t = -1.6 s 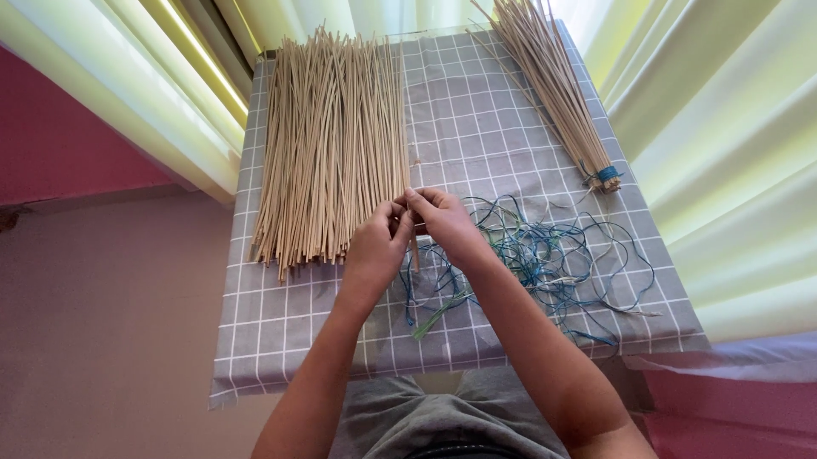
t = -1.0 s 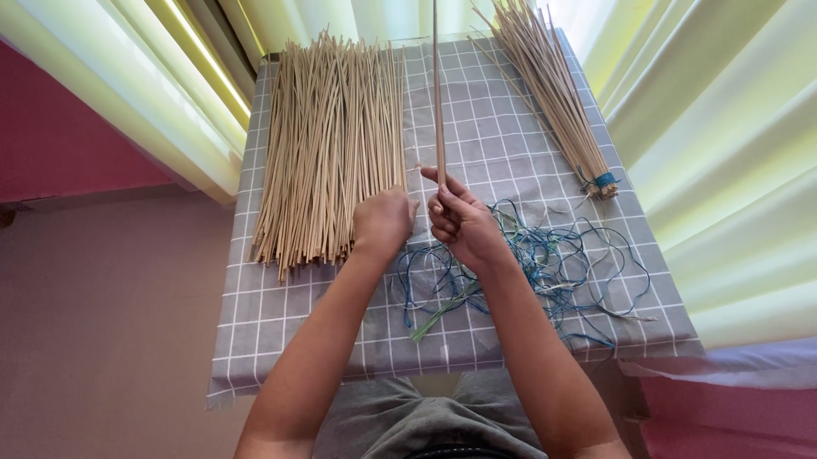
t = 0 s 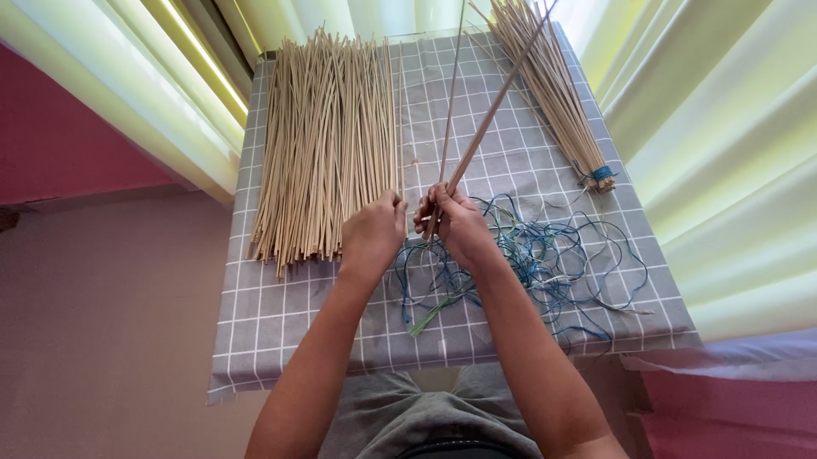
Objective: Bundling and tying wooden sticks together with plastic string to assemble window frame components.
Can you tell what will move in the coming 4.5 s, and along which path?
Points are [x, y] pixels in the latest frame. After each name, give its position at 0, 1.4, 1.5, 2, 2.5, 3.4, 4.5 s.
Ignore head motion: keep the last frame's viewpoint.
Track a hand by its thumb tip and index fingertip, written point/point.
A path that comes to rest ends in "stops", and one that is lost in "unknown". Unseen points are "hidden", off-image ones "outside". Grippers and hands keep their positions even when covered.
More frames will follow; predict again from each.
bunch of thin wooden sticks: [480, 134] [459, 131] [460, 130] [450, 126] [427, 131] [458, 134] [449, 137]
left hand: [405, 206]/[400, 214] [339, 205]/[330, 212] [345, 207]/[335, 216] [376, 200]/[370, 213] [400, 201]/[402, 204] [388, 188]/[390, 190] [384, 198]/[376, 205]
right hand: [439, 182]/[429, 199] [429, 193]/[418, 194] [429, 194]/[416, 194] [428, 194]/[414, 201] [407, 209]/[403, 213] [439, 194]/[428, 193] [437, 192]/[423, 196]

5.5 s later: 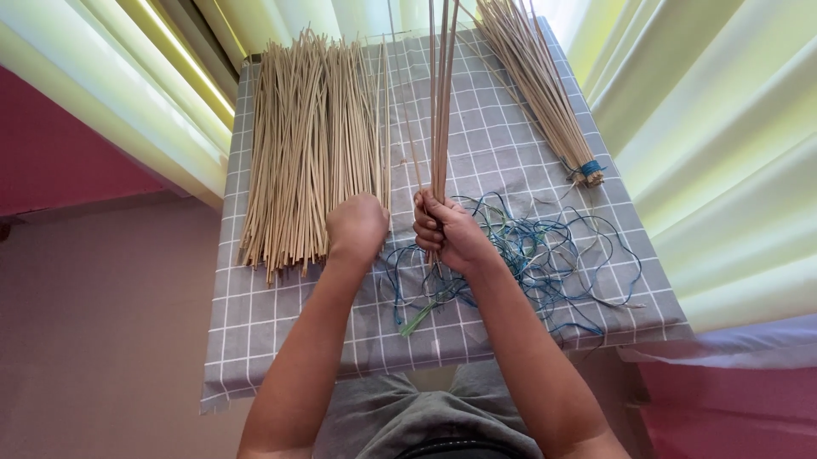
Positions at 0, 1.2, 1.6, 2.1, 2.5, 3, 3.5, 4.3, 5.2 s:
left hand: [383, 214]/[369, 223] [386, 242]/[370, 242] [372, 227]/[367, 237] [395, 226]/[401, 240] [405, 225]/[389, 232] [411, 227]/[412, 234] [386, 190]/[381, 192] [407, 177]/[409, 183] [386, 205]/[375, 218]

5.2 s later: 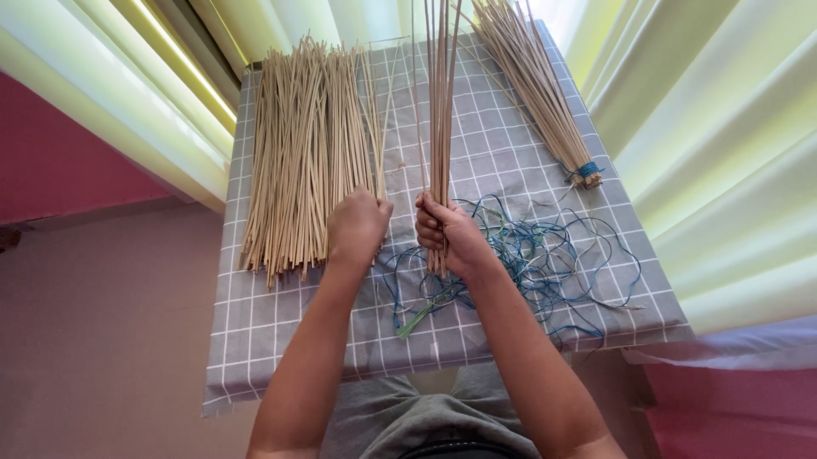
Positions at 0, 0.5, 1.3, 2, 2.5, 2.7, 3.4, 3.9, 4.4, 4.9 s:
bunch of thin wooden sticks: [440, 138] [425, 143] [439, 139] [444, 140] [424, 144] [435, 146] [434, 143] [432, 139] [434, 141] [438, 141]
left hand: [384, 208]/[374, 222] [398, 219]/[402, 241] [391, 218]/[371, 218] [391, 221]/[381, 228] [416, 235]/[410, 239] [378, 209]/[379, 217] [384, 220]/[373, 221] [415, 229]/[412, 236] [386, 213]/[373, 214] [380, 214]/[371, 224]

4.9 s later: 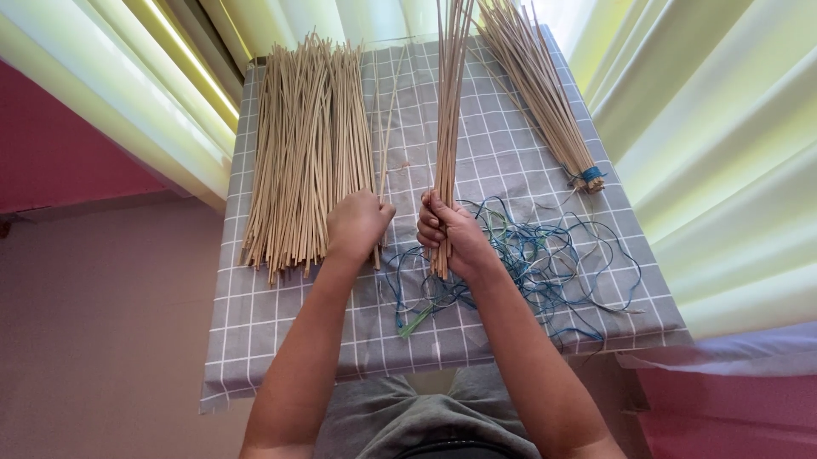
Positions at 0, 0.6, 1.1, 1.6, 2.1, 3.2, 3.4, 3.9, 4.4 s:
bunch of thin wooden sticks: [447, 140] [431, 141] [427, 139] [436, 143] [438, 142] [433, 143] [434, 143] [437, 143] [425, 144]
left hand: [386, 212]/[375, 221] [407, 227]/[408, 229] [409, 225]/[411, 235] [378, 225]/[363, 228] [377, 226]/[373, 233] [337, 211]/[328, 220] [334, 208]/[328, 216] [362, 205]/[358, 214] [354, 213]/[353, 216]
right hand: [435, 190]/[424, 200] [419, 194]/[412, 209] [415, 202]/[412, 213] [423, 196]/[414, 207] [429, 192]/[413, 201] [419, 200]/[411, 210] [420, 199]/[411, 208] [428, 192]/[410, 201] [415, 200]/[409, 212]

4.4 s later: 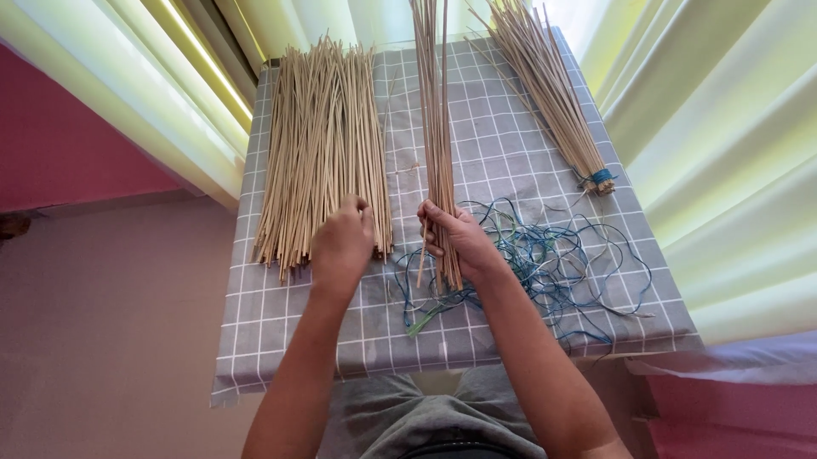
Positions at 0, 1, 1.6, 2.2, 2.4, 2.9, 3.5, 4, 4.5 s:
left hand: [366, 213]/[364, 216] [342, 213]/[336, 216] [425, 236]/[421, 239] [346, 244]/[339, 252] [356, 243]/[351, 248] [415, 254]/[412, 260] [408, 259]/[387, 269] [362, 246]/[361, 257] [398, 253]/[399, 257]

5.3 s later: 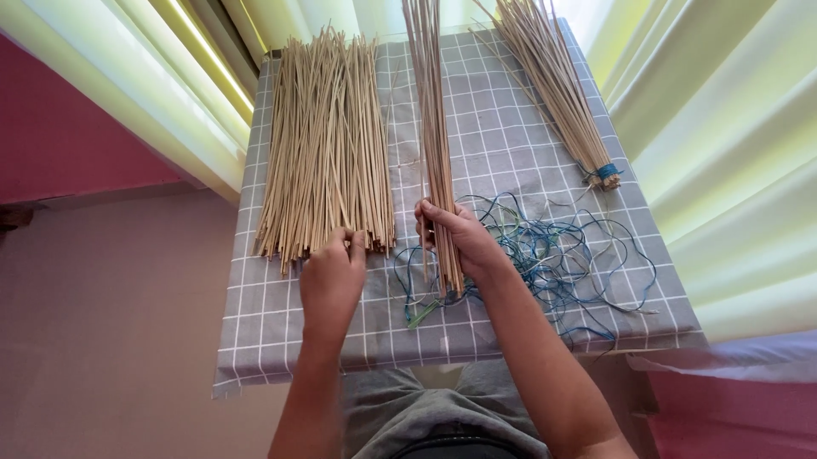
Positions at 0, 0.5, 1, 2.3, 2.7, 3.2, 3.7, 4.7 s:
bunch of thin wooden sticks: [435, 147] [440, 146] [423, 145] [423, 145] [418, 147] [433, 145] [444, 145] [444, 143]
left hand: [359, 235]/[354, 245] [362, 232]/[352, 242] [424, 254]/[421, 260] [410, 260]/[415, 265] [432, 264]/[428, 271] [322, 213]/[310, 222] [321, 214]/[319, 221] [359, 201]/[342, 205]
right hand: [421, 202]/[419, 211] [428, 198]/[419, 205] [421, 205]/[414, 215] [425, 203]/[403, 207] [413, 204]/[421, 225] [428, 200]/[427, 216] [431, 195]/[421, 204] [426, 199]/[416, 208]

